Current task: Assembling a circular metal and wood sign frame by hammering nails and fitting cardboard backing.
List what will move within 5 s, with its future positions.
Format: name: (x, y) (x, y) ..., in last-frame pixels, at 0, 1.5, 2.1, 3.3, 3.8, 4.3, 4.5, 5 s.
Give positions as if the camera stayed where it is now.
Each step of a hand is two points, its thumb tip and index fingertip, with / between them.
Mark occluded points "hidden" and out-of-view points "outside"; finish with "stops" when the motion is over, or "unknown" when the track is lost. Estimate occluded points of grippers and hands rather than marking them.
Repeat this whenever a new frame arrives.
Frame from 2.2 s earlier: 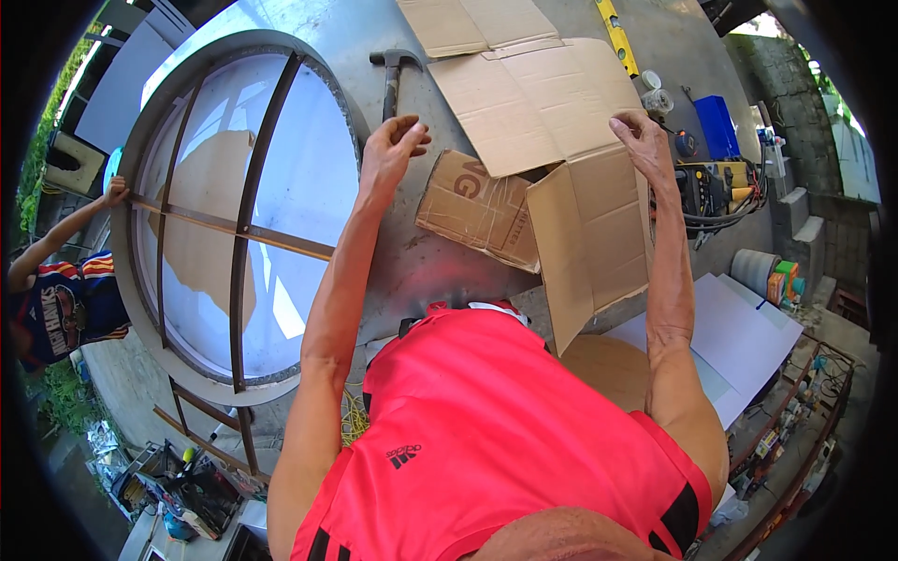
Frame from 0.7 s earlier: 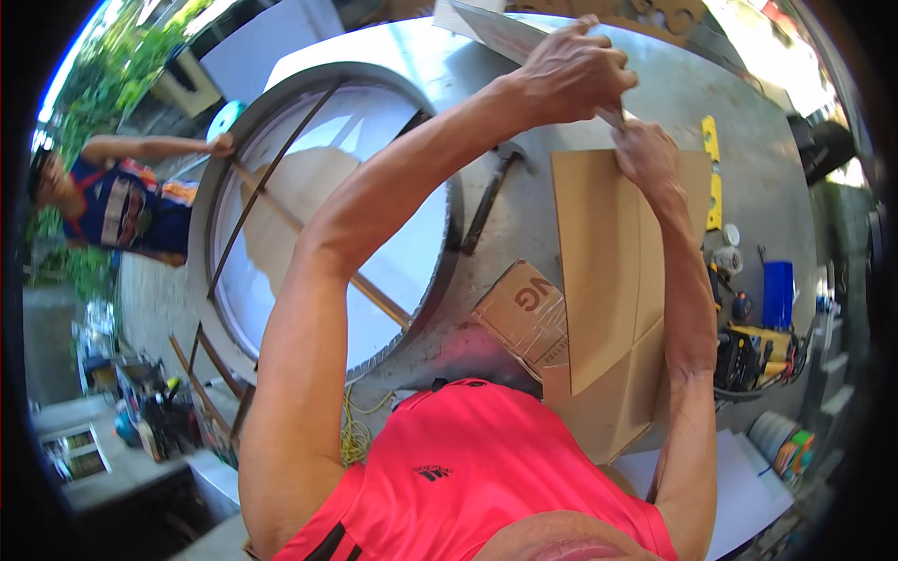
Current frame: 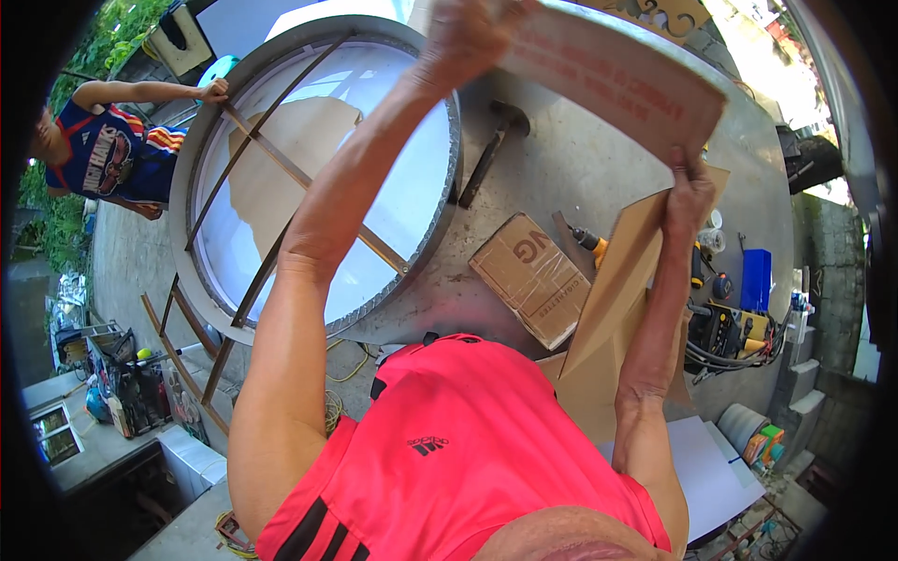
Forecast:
large flattened cardboard box with red print: (603, 77) (265, 96) (265, 64) (297, 127) (246, 147) (177, 184) (145, 205) (220, 179)
torn flattened cardboard box with flaps: (624, 302) (593, 297) (497, 173) (684, 99) (540, 104) (490, 174) stops

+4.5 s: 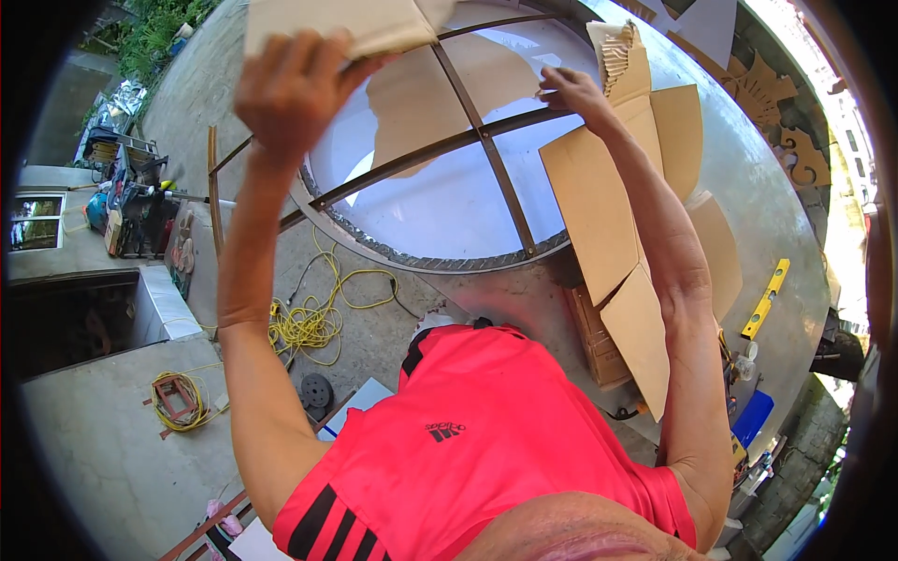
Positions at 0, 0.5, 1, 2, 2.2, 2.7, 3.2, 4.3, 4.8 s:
large flattened cardboard box with red print: (351, 22) (431, 59) (660, 23) (634, 51) (612, 38) (600, 35) (588, 43) (576, 32) (580, 46)
left hand: (368, 52)/(330, 48) (507, 129)/(503, 131) (437, 70)/(435, 71) (509, 67)/(507, 56) (527, 81)/(530, 77) (553, 101)/(548, 100) (523, 72)/(517, 74) (514, 53)/(497, 25) (528, 55)/(506, 37)
right hand: (542, 71)/(543, 79) (522, 75)/(512, 79) (755, 38)/(750, 24) (758, 28)/(751, 8) outside (585, 83)/(569, 66) (567, 54)/(552, 35) (580, 71)/(579, 69) (573, 48)/(573, 44)

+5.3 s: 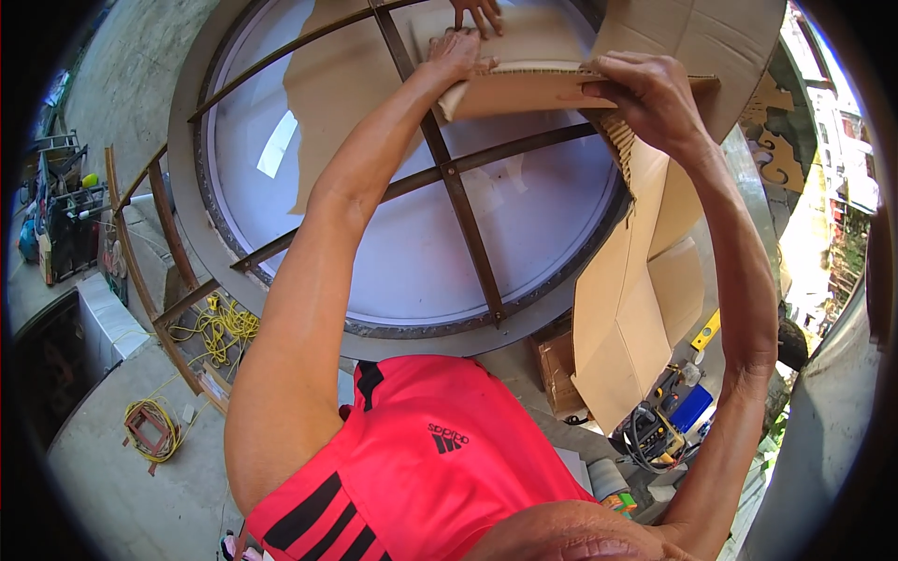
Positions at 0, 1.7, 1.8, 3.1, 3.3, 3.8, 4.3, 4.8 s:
large flattened cardboard box with red print: (589, 63) (596, 74) (597, 70) (588, 81) (590, 75) (580, 91) (574, 89) (553, 74)
left hand: (490, 66)/(484, 36) (421, 101)/(428, 103) (418, 102)/(426, 103) (428, 107)/(430, 99) (443, 111)/(444, 103) (428, 118)/(426, 110) (416, 125)/(417, 117) (422, 135)/(423, 124)
right hand: (590, 86)/(595, 76) (533, 105)/(512, 97) (536, 96)/(509, 90) (528, 121)/(520, 119) (538, 110)/(533, 106) (519, 140)/(488, 117) (535, 136)/(511, 78) (471, 67)/(466, 18)

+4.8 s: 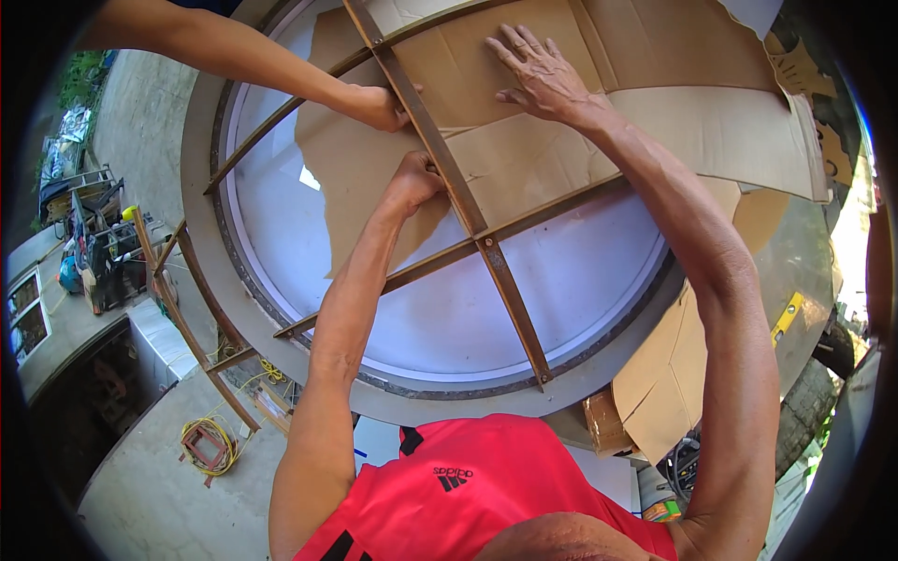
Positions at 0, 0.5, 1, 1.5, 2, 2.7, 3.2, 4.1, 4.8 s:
large flattened cardboard box with red print: (596, 98) (588, 104) (604, 99) (587, 97) (558, 103) (466, 130) (451, 146) (446, 167) (441, 197)
left hand: (457, 181)/(456, 167) (451, 191)/(457, 179) (446, 186)/(449, 178) (449, 173)/(450, 172) (415, 167)/(415, 165) (334, 218)/(336, 220) (333, 227)/(328, 226) (342, 259)/(333, 250) (322, 298)/(318, 294)
right hand: (501, 96)/(485, 40) (478, 113)/(460, 63) (557, 90)/(553, 65) (738, 72)/(741, 51) (722, 51)/(724, 45) (612, 35)/(614, 36) (582, 95)/(597, 56) (518, 166)/(537, 133) (518, 159)/(522, 146)

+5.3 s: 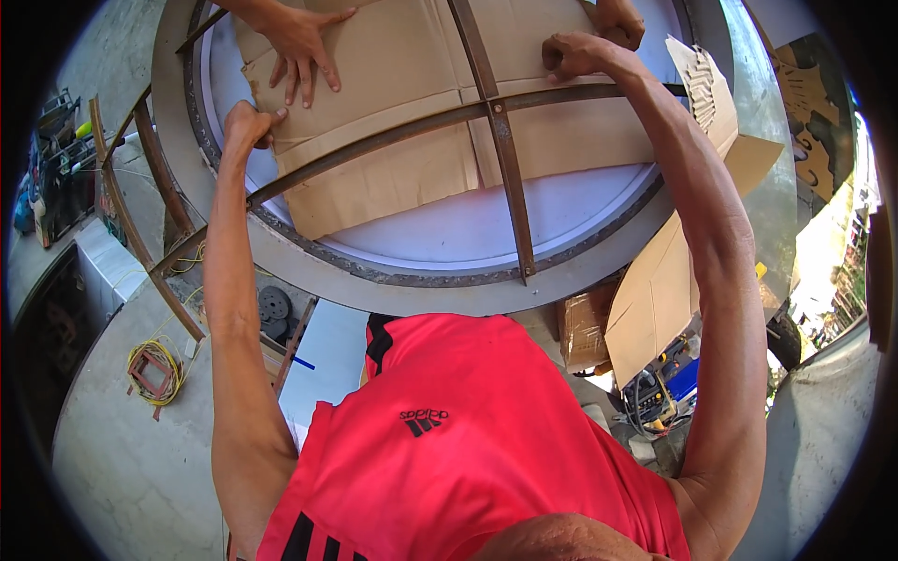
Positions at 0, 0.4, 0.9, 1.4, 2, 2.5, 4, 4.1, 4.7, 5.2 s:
large flattened cardboard box with red print: (442, 91) (442, 93) (450, 106) (450, 97) (451, 98) (464, 83) (452, 171) stops
torn flattened cardboard box with flaps: (671, 266) (671, 266) (671, 266) (671, 266) (671, 266) (671, 266) (700, 87) (671, 60) outside hidden
left hand: (284, 114)/(263, 129) (416, 186)/(406, 166) (453, 176)/(456, 161) (460, 182)/(468, 157) (461, 193)/(465, 169) (456, 199)/(469, 165) outside outside unknown
right hand: (555, 83)/(552, 66) (559, 30)/(572, 35) (559, 179)/(557, 181) (566, 144)/(568, 151) (555, 162)/(557, 160) (552, 231)/(553, 219) (717, 276)/(714, 255) (709, 250)/(705, 230) (725, 171)/(726, 154) (800, 112)/(811, 97)

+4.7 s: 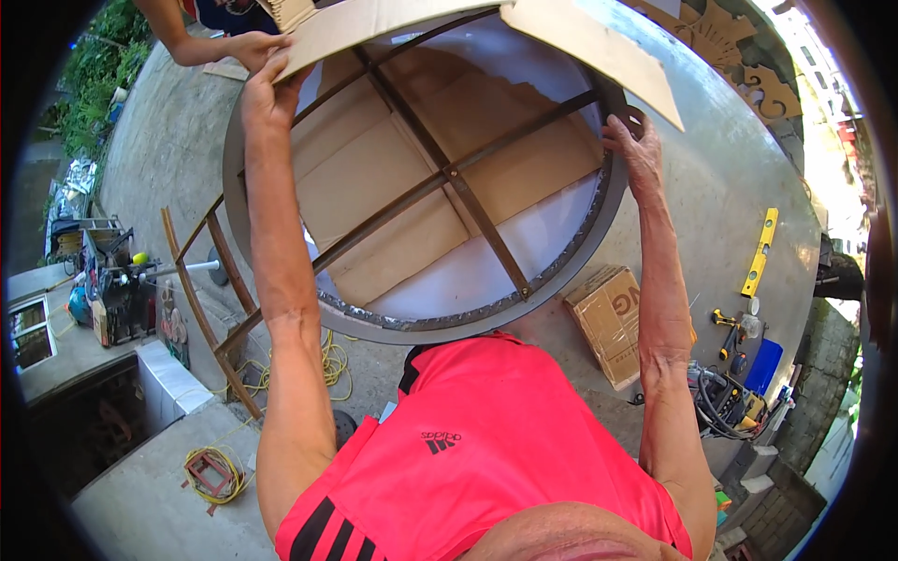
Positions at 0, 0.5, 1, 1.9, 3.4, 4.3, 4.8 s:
torn flattened cardboard box with flaps: (470, 17) outside (368, 38) (725, 176) (468, 78) stops
small folded cardboard piece: hidden hidden (161, 130) hidden (619, 176) (609, 221) (626, 225)
left hand: (282, 56)/(287, 44) (197, 88)/(131, 108) unknown
right hand: (614, 116)/(624, 110) (565, 22)/(559, 7) outside (838, 290)/(842, 276) (667, 186)/(681, 165) (673, 238)/(660, 241) (721, 265)/(724, 255)

